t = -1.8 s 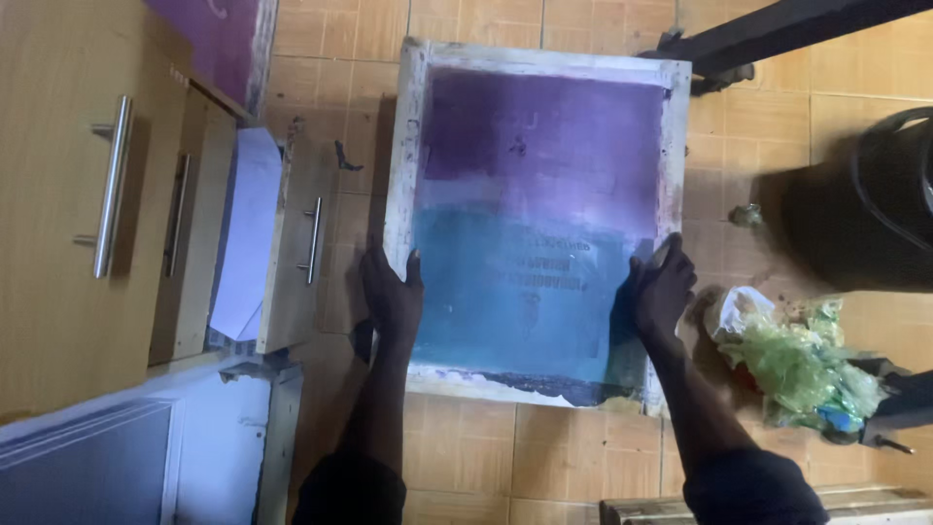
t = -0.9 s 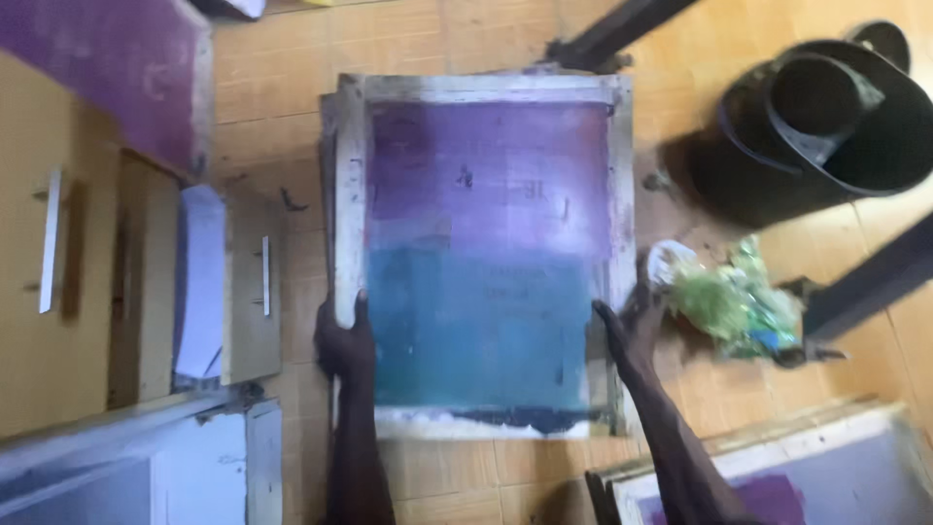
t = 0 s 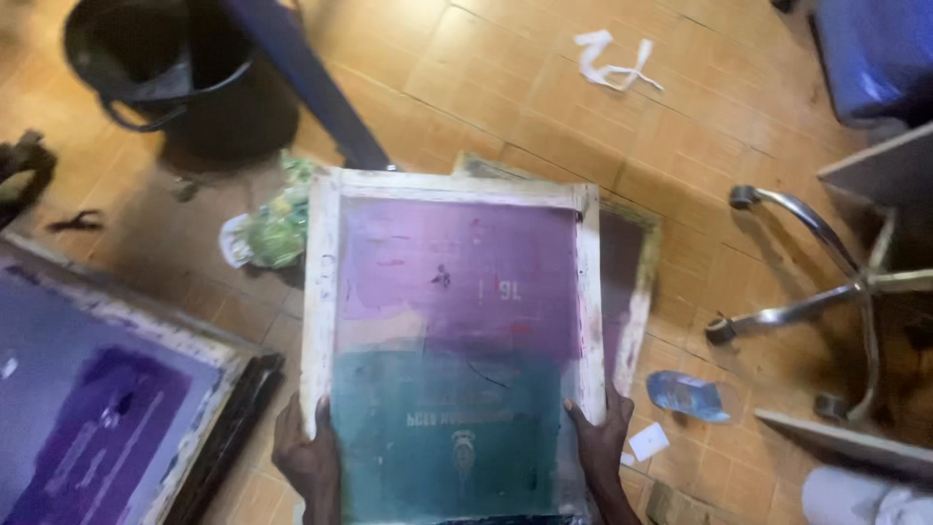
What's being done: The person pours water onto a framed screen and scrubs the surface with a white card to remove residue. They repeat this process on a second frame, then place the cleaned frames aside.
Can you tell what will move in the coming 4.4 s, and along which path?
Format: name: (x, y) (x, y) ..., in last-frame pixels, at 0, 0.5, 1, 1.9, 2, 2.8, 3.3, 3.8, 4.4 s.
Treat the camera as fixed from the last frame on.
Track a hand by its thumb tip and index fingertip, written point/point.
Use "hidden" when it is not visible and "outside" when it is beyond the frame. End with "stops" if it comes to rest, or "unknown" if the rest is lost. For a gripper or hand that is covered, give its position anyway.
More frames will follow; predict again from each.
wooden screen frame with purple and teal mesh: (453, 362) (541, 331) (540, 317) stops
left hand: (322, 401)/(300, 392) (423, 321)/(414, 306) (430, 315)/(414, 299) (432, 326)/(403, 311) (432, 327)/(404, 312) (419, 347)/(395, 333) (415, 348)/(394, 337) (504, 382)/(498, 366) (704, 425)/(707, 384)
right hand: (569, 402)/(604, 376) (609, 397)/(646, 385) (603, 376)/(638, 369) (608, 404)/(635, 394) (608, 403)/(634, 393) (614, 388)/(631, 385) (612, 391)/(626, 393) (647, 430)/(646, 421) (677, 405)/(723, 406)

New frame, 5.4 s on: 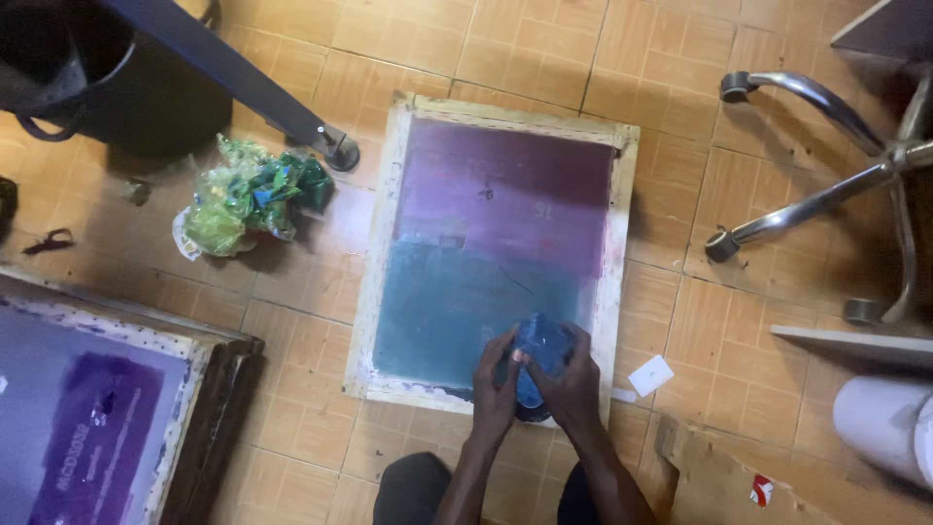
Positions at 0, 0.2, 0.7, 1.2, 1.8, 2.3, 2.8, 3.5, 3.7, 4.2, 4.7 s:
clear blue plastic water bottle: (538, 357) (525, 335) (526, 328) (505, 326) (513, 343) (562, 361) (525, 382) (504, 385) (538, 374) (690, 351) (733, 345)
left hand: (518, 352)/(518, 329) (506, 333)/(502, 308) (510, 329)/(502, 298) (489, 328)/(474, 298) (489, 338)/(481, 307) (543, 350)/(539, 321) (505, 389)/(495, 360) (487, 394)/(477, 369) (520, 392)/(510, 361) (673, 353)/(680, 325) (701, 359)/(721, 316)
right hand: (523, 355)/(562, 325) (507, 333)/(542, 302) (511, 323)/(545, 288) (489, 322)/(517, 279) (496, 334)/(528, 293) (552, 347)/(586, 319) (509, 386)/(539, 340) (491, 390)/(518, 341) (523, 393)/(553, 348) (664, 364)/(724, 342) (708, 341)/(755, 349)

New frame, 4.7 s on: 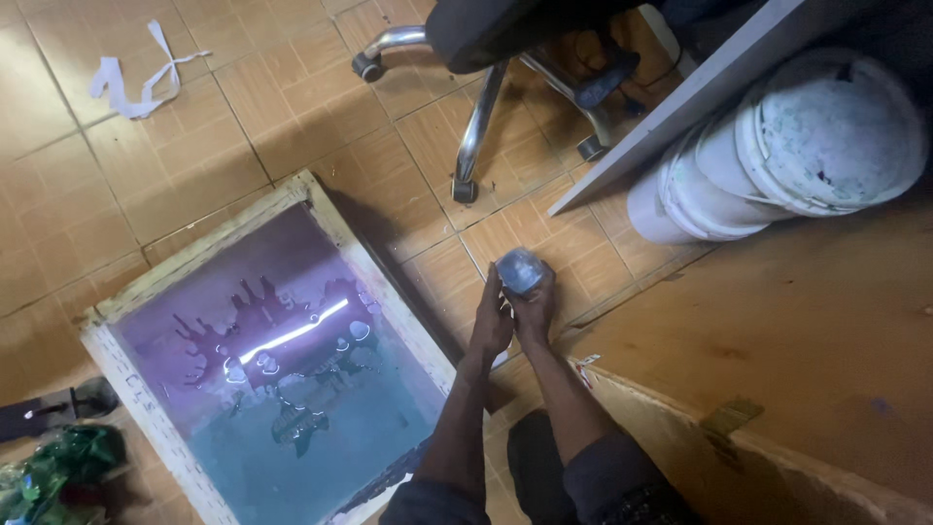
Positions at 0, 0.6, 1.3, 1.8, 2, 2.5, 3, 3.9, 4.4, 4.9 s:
small white card: (500, 357) (500, 325) (487, 319) (361, 433) (331, 454) (294, 409) (311, 307) (257, 446) (252, 337) (259, 310)
left hand: (506, 306)/(490, 263) (494, 341)/(499, 333) (483, 348)/(474, 330) (281, 510)/outside (256, 519)/outside (252, 510)/outside (251, 511)/outside (250, 512)/outside (218, 445)/(183, 435) (217, 439)/(182, 431)
right hand: (500, 287)/(535, 262) (503, 339)/(520, 321) (498, 330)/(503, 328) (375, 437)/(380, 430) (347, 453)/(348, 450) (318, 406)/(321, 399) (353, 308)/(340, 294) (280, 442)/(271, 435) (286, 337)/(291, 328) (306, 311)/(287, 305)

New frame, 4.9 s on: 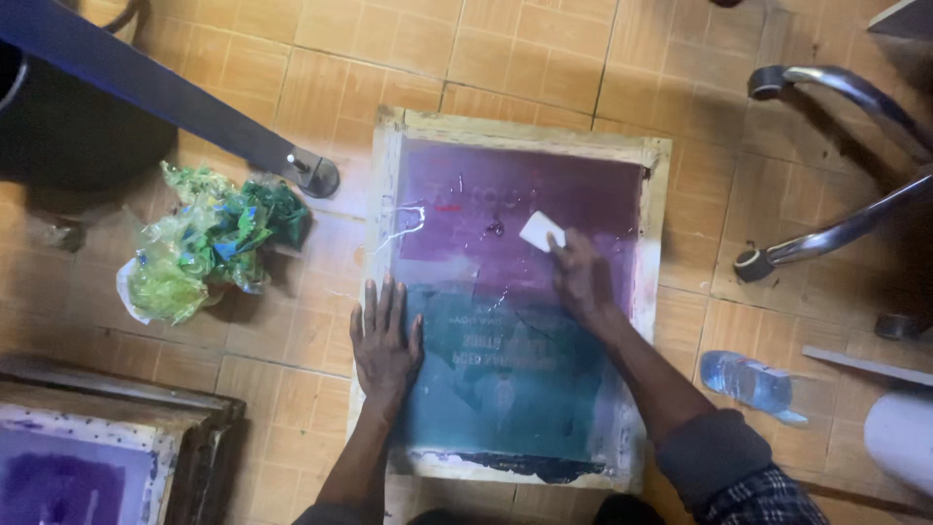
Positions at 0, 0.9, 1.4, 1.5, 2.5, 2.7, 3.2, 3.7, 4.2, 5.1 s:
small white card: (542, 233) (588, 175) (470, 222) (465, 257) (598, 159) (567, 169) (413, 185) (433, 247) (573, 210) (569, 298)
right hand: (559, 260)/(546, 242) (600, 194)/(594, 187) (489, 239)/(475, 231) (487, 280)/(472, 266) (605, 168)/(607, 170) (575, 200)/(571, 179) (412, 191)/(422, 195) (444, 260)/(451, 251) (572, 224)/(576, 231) (613, 317)/(582, 294)

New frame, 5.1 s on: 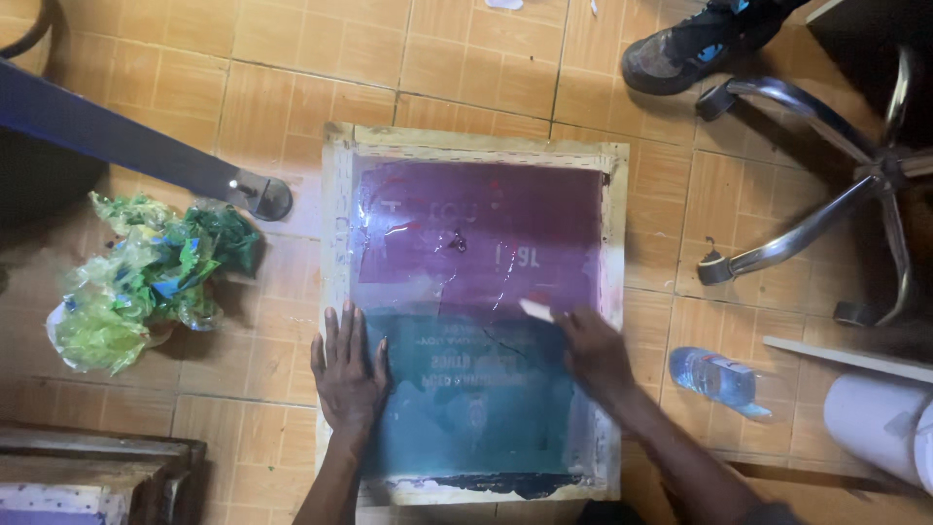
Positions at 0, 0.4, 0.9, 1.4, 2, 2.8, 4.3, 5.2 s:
small white card: (538, 311) (528, 333) (541, 332) (554, 331) (540, 385) (571, 355) (570, 355) (574, 367)
right hand: (583, 327)/(551, 306) (550, 343)/(539, 335) (606, 200)/(610, 191) (569, 351)/(563, 344) (565, 394)/(557, 381) (584, 369)/(589, 355) (584, 367)/(588, 353) (587, 382)/(593, 364)

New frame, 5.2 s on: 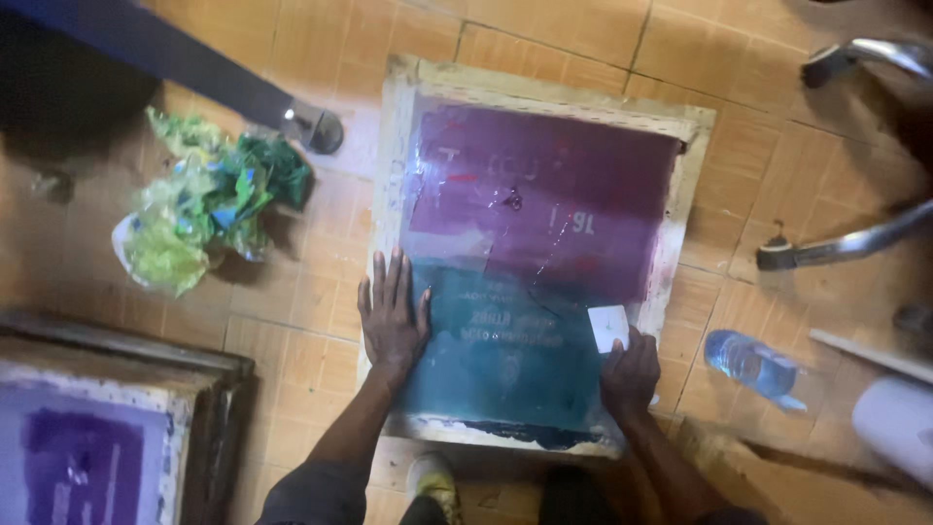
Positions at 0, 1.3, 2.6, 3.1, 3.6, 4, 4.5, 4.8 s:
small white card: (609, 328) (604, 314) (612, 272) (554, 210) (417, 299) (395, 209) (401, 324) (403, 237)
left hand: (430, 290)/(409, 257) (434, 290)/(410, 258) (385, 300)/(327, 278) (379, 279)/(329, 272) (369, 283)/(337, 281) (353, 283)/(323, 245) (341, 275)/(347, 246) (346, 279)/(350, 244)
right hand: (621, 345)/(628, 328) (618, 330)/(624, 317) (613, 285)/(621, 290) (566, 238)/(557, 213) (431, 314)/(424, 312) (417, 228)/(405, 220) (417, 328)/(414, 324) (418, 253)/(412, 249)

